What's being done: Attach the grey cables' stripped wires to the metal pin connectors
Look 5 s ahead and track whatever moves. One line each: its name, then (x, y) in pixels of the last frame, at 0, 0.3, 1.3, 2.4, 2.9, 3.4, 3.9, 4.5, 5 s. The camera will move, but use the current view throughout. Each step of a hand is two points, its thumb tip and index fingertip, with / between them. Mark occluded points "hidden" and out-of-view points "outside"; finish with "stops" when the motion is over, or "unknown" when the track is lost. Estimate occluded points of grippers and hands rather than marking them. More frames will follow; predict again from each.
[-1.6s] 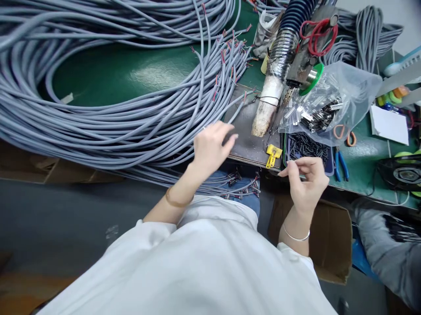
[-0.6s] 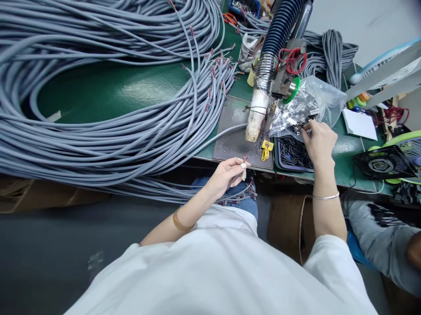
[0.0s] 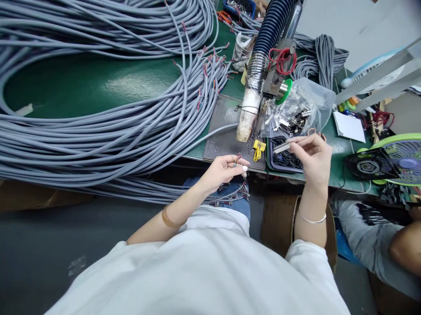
grey cable with stripped wires: (232, 164) (239, 170) (234, 165) (236, 164) (239, 171) (237, 172) (236, 172) (202, 183) (232, 161)
metal pin connector: (282, 148) (254, 174) (248, 169) (261, 160) (249, 158) (248, 159) (249, 160) (258, 160) (255, 158)
left hand: (249, 169)/(249, 165) (255, 178)/(255, 167) (248, 169)/(247, 162) (245, 163)/(245, 167) (254, 171)/(249, 174) (252, 174)/(247, 173) (250, 172)/(244, 172) (205, 186)/(204, 181) (244, 161)/(238, 163)
right hand: (289, 145)/(296, 148) (257, 169)/(264, 170) (249, 170)/(253, 173) (266, 165)/(268, 170) (253, 167)/(251, 164) (252, 169)/(251, 168) (251, 171)/(250, 170) (260, 168)/(264, 171) (258, 166)/(259, 167)

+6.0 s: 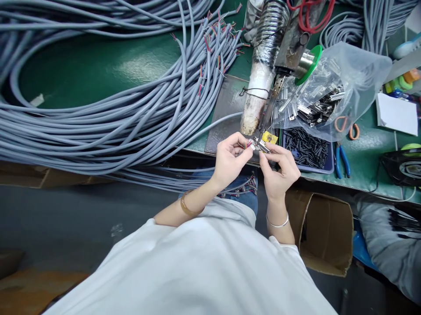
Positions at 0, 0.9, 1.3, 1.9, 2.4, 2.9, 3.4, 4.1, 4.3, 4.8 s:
grey cable with stripped wires: (239, 151) (239, 149) (238, 149) (241, 151) (241, 154) (243, 162) (241, 164) stops
metal pin connector: (260, 144) (259, 147) (259, 148) (260, 143) (260, 150) (252, 165) (251, 169) (250, 172) stops
left hand: (258, 146)/(248, 151) (254, 147)/(246, 151) (254, 148)/(247, 152) (256, 148)/(251, 152) (256, 155)/(251, 154) (253, 168)/(253, 161) (253, 171)/(253, 165) (256, 172)/(252, 168) (257, 169)/(248, 167) (257, 168)/(248, 167)
right hand: (261, 155)/(261, 156) (259, 155)/(259, 157) (260, 156)/(260, 160) (259, 153)/(260, 156) (261, 157)/(261, 162) (260, 164)/(260, 161) (253, 164)/(253, 166) (255, 165)/(256, 169) (261, 164)/(261, 167) (266, 166)/(264, 167)

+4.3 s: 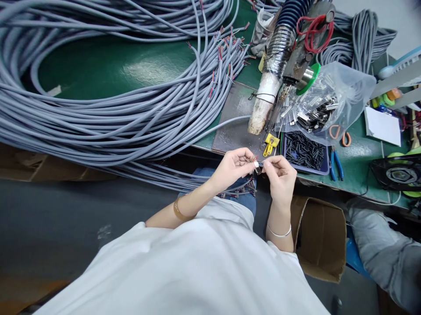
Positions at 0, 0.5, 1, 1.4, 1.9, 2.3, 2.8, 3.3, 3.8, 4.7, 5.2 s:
grey cable with stripped wires: (246, 162) (246, 162) (248, 166) (242, 159) (245, 155) (246, 149) (246, 148) (246, 147) (246, 149) (246, 149) (247, 158)
metal pin connector: (258, 169) (259, 168) (261, 173) (260, 156) (261, 152) (262, 145) (263, 144) (262, 143) (262, 146) (262, 145) (264, 156)
left hand: (263, 165)/(253, 164) (263, 164)/(253, 164) (263, 169)/(255, 168) (257, 161)/(249, 162) (260, 154)/(252, 156) (262, 148)/(254, 150) (262, 145)/(252, 149) (262, 144)/(253, 148) (261, 148)/(253, 150) (260, 148)/(253, 150) (263, 159)/(256, 158)
right hand: (266, 162)/(265, 165) (270, 164)/(267, 165) (279, 165)/(273, 175) (291, 167)/(296, 163) (263, 162)/(263, 164) (264, 155)/(265, 159) (264, 153)/(264, 156) (264, 151)/(264, 155) (262, 157)/(263, 159) (263, 154)/(263, 157) (274, 161)/(276, 155)

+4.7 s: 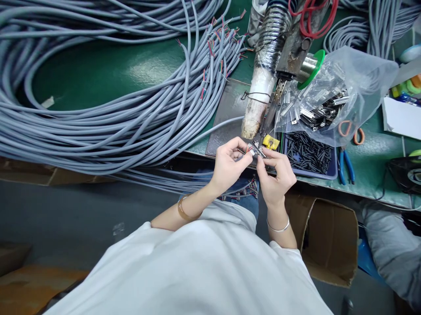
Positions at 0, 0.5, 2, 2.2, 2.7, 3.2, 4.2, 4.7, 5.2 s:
grey cable with stripped wires: (240, 155) (241, 165) (240, 156) (239, 158) (243, 166) (241, 172) (236, 167) (239, 170) (238, 173)
metal pin connector: (259, 150) (260, 162) (260, 148) (258, 152) (261, 160) (261, 166) (252, 172) (257, 175) (255, 174)
left hand: (255, 152)/(249, 155) (258, 166)/(251, 164) (255, 152)/(252, 155) (254, 155)/(251, 157) (252, 172)/(255, 165) (257, 178)/(259, 171) (253, 170)/(244, 169) (256, 175)/(247, 173) (257, 181)/(248, 175)
right hand: (260, 159)/(260, 163) (271, 167)/(274, 161) (260, 159)/(260, 160) (257, 162)/(257, 165) (274, 162)/(275, 165) (258, 176)/(258, 176) (266, 174)/(262, 176) (275, 172)/(271, 171) (259, 176)/(253, 172)

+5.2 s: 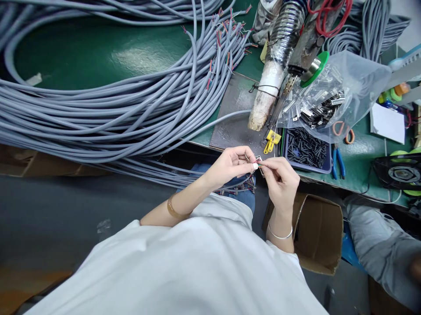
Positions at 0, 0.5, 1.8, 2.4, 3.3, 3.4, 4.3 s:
grey cable with stripped wires: (245, 163) (244, 165) (245, 163) (244, 164) (244, 154) (243, 151) (245, 144)
metal pin connector: (261, 164) (260, 168) (261, 163) (261, 167) (258, 147) (259, 145) (262, 139)
left hand: (264, 170)/(254, 165) (263, 174)/(253, 170) (262, 170)/(255, 166) (262, 169)/(253, 167) (259, 154)/(250, 155) (258, 152)/(250, 153) (260, 144)/(253, 145)
right hand: (263, 167)/(258, 163) (264, 168)/(259, 169) (265, 166)/(262, 163) (276, 164)/(273, 163) (264, 160)/(264, 161) (263, 158)/(264, 161) (264, 151)/(264, 153)

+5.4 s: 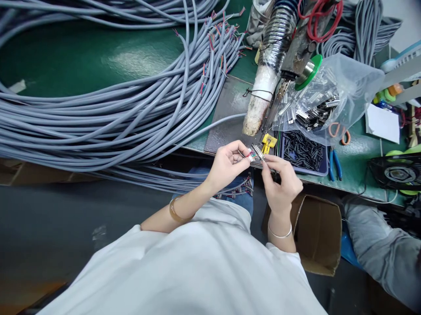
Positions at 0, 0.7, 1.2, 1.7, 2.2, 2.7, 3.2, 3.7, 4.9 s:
left hand: (256, 160)/(248, 158) (254, 156)/(249, 155) (253, 154)/(250, 152) (258, 157)/(252, 155) (255, 159)/(249, 156) (257, 155)/(248, 155) stops
right hand: (264, 166)/(264, 166) (262, 160)/(262, 165) (262, 158)/(263, 163) (269, 157)/(267, 154) (302, 163)/(301, 163) (261, 163)/(262, 165) (262, 156)/(263, 160) (260, 158)/(260, 162) (262, 161)/(263, 164)

